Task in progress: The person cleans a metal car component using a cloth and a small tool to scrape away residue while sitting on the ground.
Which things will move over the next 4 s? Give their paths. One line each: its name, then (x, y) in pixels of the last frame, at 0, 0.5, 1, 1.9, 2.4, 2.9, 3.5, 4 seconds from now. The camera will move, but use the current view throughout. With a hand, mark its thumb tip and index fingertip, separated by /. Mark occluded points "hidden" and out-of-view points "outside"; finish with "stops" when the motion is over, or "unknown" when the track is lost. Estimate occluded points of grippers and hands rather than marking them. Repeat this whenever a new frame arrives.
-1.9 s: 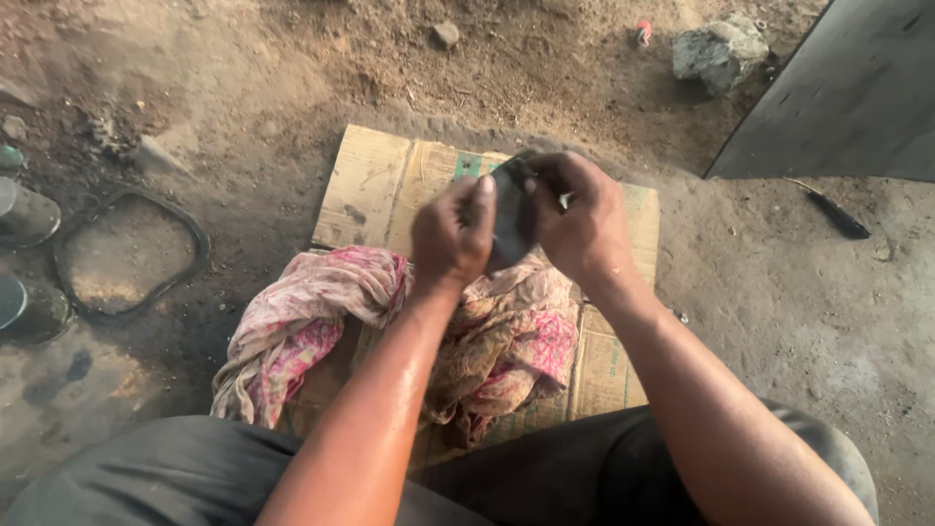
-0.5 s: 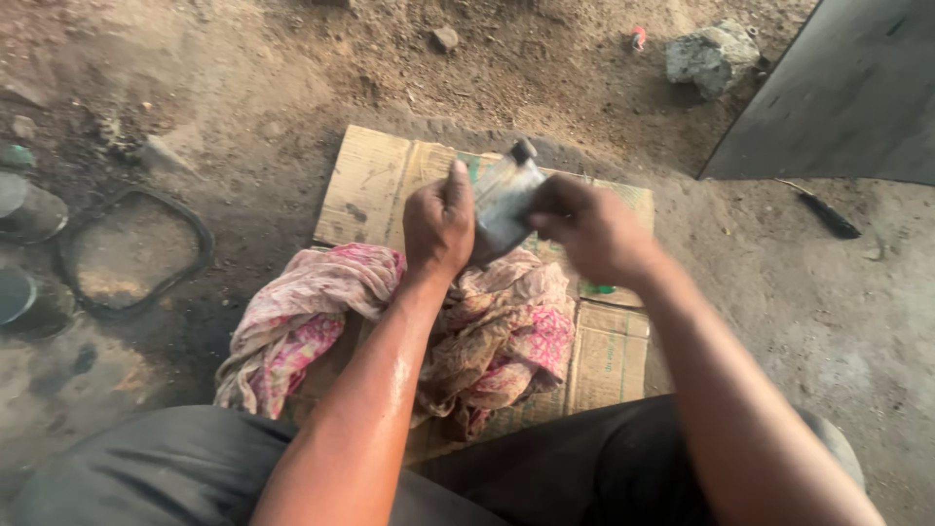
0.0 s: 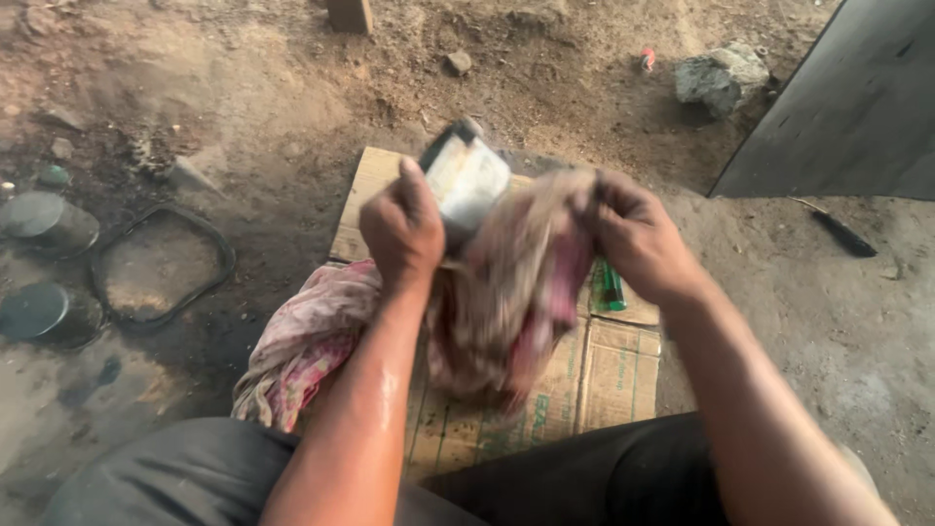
silver metal engine cover: (462, 183) (491, 199) (476, 214) (450, 222) (506, 241) (509, 197) (515, 225) (505, 229)
pink patterned dirty cloth: (489, 300) (464, 312) (490, 291) (483, 320) (497, 338) (502, 329) stops
small dark scraper piece: hidden hidden hidden hidden hidden (603, 168) (550, 196) (556, 200)
left hand: (413, 162)/(435, 201) (420, 165)/(442, 221) (391, 162)/(422, 205) (343, 170)/(381, 198) (508, 200)/(491, 205) (456, 170)/(454, 199) (489, 187)/(471, 228) (473, 176)/(459, 218)
right hand: (565, 214)/(557, 205) (487, 309)/(467, 277) (544, 214)/(548, 200) (521, 319)/(521, 295) (523, 302)/(517, 286) (606, 182)/(600, 159) (551, 203)/(547, 188) (558, 201)/(548, 192)

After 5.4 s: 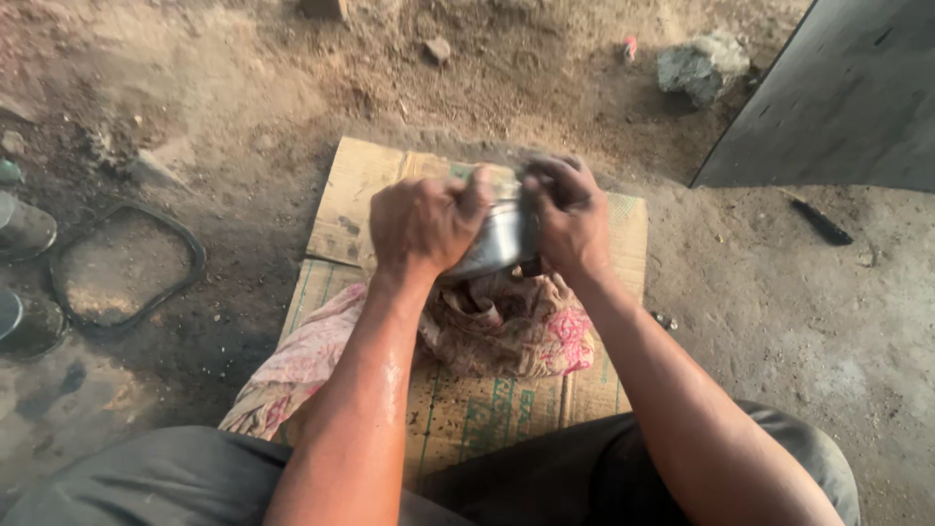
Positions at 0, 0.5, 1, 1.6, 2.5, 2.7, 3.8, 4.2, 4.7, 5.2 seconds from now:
silver metal engine cover: (494, 234) (490, 235) (495, 229) (494, 232) (486, 221) (484, 216) (491, 225) (487, 214) (488, 224) (482, 232)
small dark scraper piece: (529, 178) (519, 184) (526, 178) (527, 181) (513, 181) (534, 177) (527, 191) (558, 166) (532, 179) (493, 187)
left hand: (480, 182)/(457, 217) (476, 175)/(460, 207) (485, 172)/(465, 207) (480, 171)/(462, 203) (455, 162)/(444, 202) (449, 156)/(439, 196) (465, 170)/(449, 215) (446, 161)/(440, 210) (448, 166)/(446, 208) (457, 167)/(448, 202)
right hand: (526, 188)/(525, 175) (525, 184)/(519, 164) (519, 186)/(515, 166) (524, 186)/(521, 165) (517, 184)/(508, 168) (524, 181)/(515, 169) (518, 191)/(510, 177) (554, 175)/(553, 159) (527, 182)/(515, 170) (517, 194)/(505, 182)

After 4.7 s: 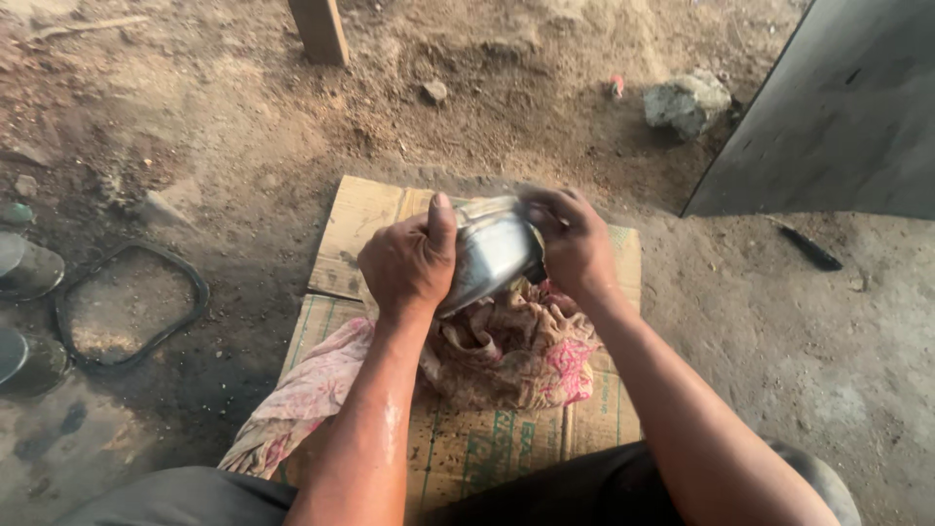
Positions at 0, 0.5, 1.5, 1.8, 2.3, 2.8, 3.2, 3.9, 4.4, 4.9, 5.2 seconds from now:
silver metal engine cover: (489, 251) (484, 259) (488, 258) (491, 257) (488, 256) (486, 252) (493, 253) (483, 261) (500, 244) (487, 249) (404, 196)
small dark scraper piece: (532, 207) (494, 215) (503, 214) (516, 208) (504, 213) (505, 206) (518, 215) (494, 206) (528, 191) (507, 191) hidden
left hand: (451, 197)/(448, 235) (459, 198)/(450, 230) (466, 199)/(462, 233) (468, 199)/(464, 234) (468, 203)/(460, 245) (469, 196)/(458, 233) (470, 193)/(461, 227) (479, 204)/(466, 241) (475, 197)/(469, 239) (462, 194)/(455, 234) (323, 151)/(349, 202)
right hand: (527, 210)/(515, 199) (517, 222)/(506, 210) (513, 219)/(509, 206) (517, 214)/(514, 203) (520, 218)/(513, 208) (523, 219)/(514, 207) (524, 215)/(516, 204) (504, 208)/(505, 197) (521, 203)/(519, 187) (519, 210)/(513, 189) (526, 271)/(540, 230)

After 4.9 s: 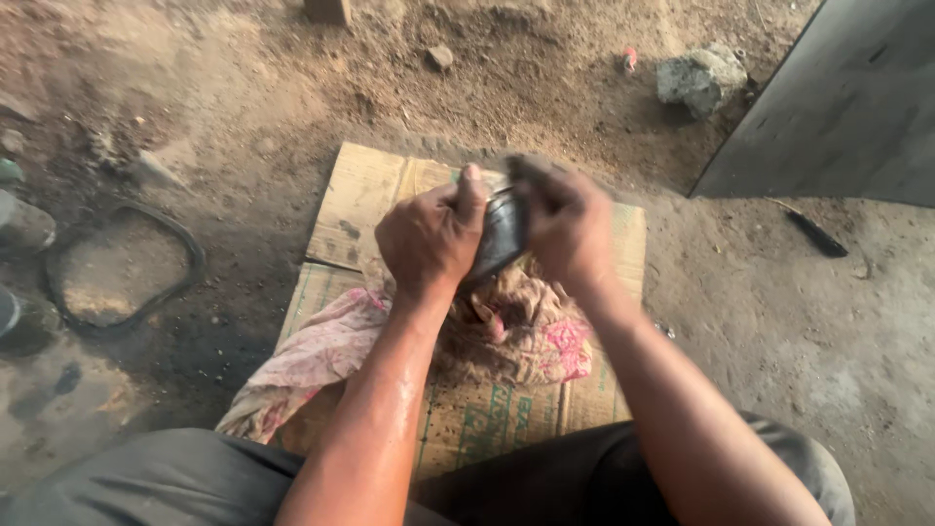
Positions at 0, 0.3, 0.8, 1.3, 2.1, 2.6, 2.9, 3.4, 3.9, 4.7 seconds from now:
silver metal engine cover: (497, 231) (414, 174) (478, 189) (486, 199) (503, 190) (505, 209) (521, 225) (506, 201) (463, 181) (469, 228)
pink patterned dirty cloth: (492, 333) (492, 333) (482, 269) (504, 275) (498, 306) (503, 325) (510, 332) (515, 321) (517, 287) (445, 387)
small dark scraper piece: (519, 172) hidden hidden hidden hidden hidden hidden hidden hidden (548, 237)
left hand: (473, 173)/(464, 215) (334, 123)/(357, 179) (449, 156)/(434, 207) (432, 156)/(431, 210) (449, 152)/(445, 206) (478, 164)/(469, 225) (493, 173)/(481, 231) (501, 170)/(485, 227) (428, 138)/(426, 209) (395, 153)/(409, 189)
right hand: (530, 192)/(525, 171) (534, 255)/(549, 214) (494, 259)/(502, 179) (564, 194)/(552, 175) (554, 210)/(545, 200) (584, 184)/(571, 154) (586, 203)/(571, 199) (580, 195)/(564, 179) (447, 339)/(452, 282) (556, 250)/(568, 228)

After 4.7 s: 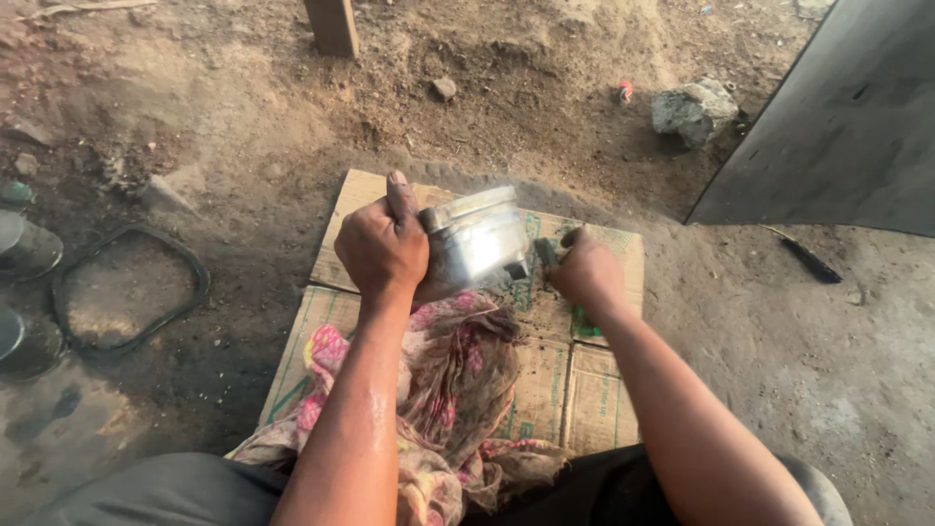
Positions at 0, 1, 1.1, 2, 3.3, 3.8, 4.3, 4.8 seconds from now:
silver metal engine cover: (470, 244) (451, 214) (451, 214) (484, 238) (498, 252) stops
small dark scraper piece: (546, 253) hidden hidden (575, 232) (530, 221) stops
left hand: (400, 171)/(412, 206) (370, 154)/(396, 197) (376, 151)/(399, 196) (453, 179)/(438, 232) (476, 200)/(462, 241) (476, 203)/(461, 241) (481, 199)/(464, 237) (487, 205)/(465, 246)
right hand: (555, 266)/(566, 244) (487, 342)/(463, 325) (471, 327)/(473, 334) (592, 240)/(573, 235) (531, 220)/(530, 212) (534, 223)/(535, 216) (539, 222)/(534, 217) (537, 224)/(526, 222)

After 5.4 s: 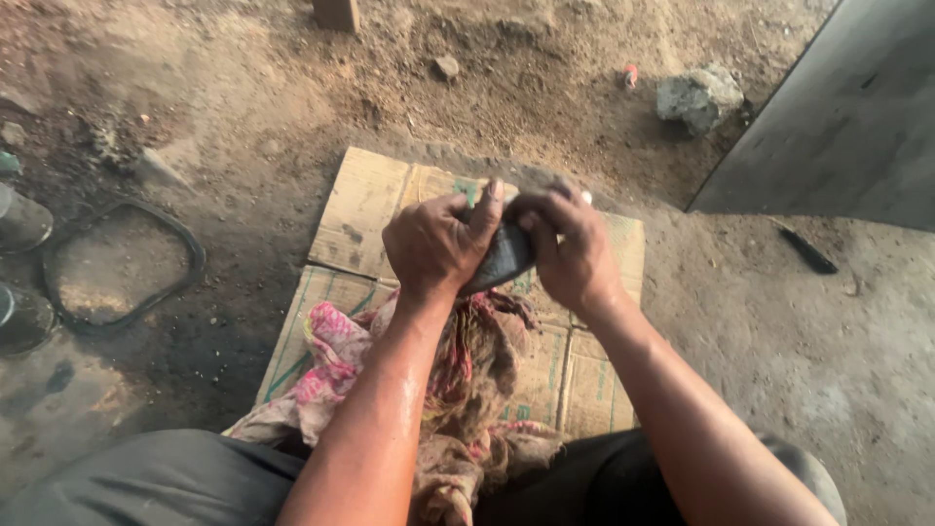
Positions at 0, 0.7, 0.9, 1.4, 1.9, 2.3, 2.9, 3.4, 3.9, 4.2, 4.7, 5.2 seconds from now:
silver metal engine cover: (501, 251) (509, 244) (514, 246) (516, 231) (505, 231) (507, 233) (515, 224) (506, 236) (501, 246) (506, 255) (500, 237) (509, 250)
small dark scraper piece: (519, 213) (529, 211) (538, 212) (548, 197) (525, 188) (533, 196) (570, 192) (553, 183) (552, 201) (552, 212) (547, 184) (533, 182)
left hand: (498, 188)/(468, 233) (512, 194)/(472, 235) (511, 196)/(472, 236) (504, 193)/(470, 234) (495, 182)/(466, 228) (495, 183)/(467, 232) (464, 183)/(461, 227) (467, 202)/(450, 231) (457, 210)/(445, 238) (499, 224)/(462, 247) (473, 217)/(466, 245) (501, 212)/(477, 248)
right hand: (533, 217)/(523, 207) (538, 211)/(525, 204) (535, 219)/(522, 210) (544, 206)/(533, 199) (539, 198)/(534, 188) (533, 196)/(533, 184) (568, 193)/(566, 190) (565, 187)/(554, 176) (553, 209)/(544, 206) (554, 227)/(549, 199) (556, 190)/(555, 172) (547, 186)/(544, 167)

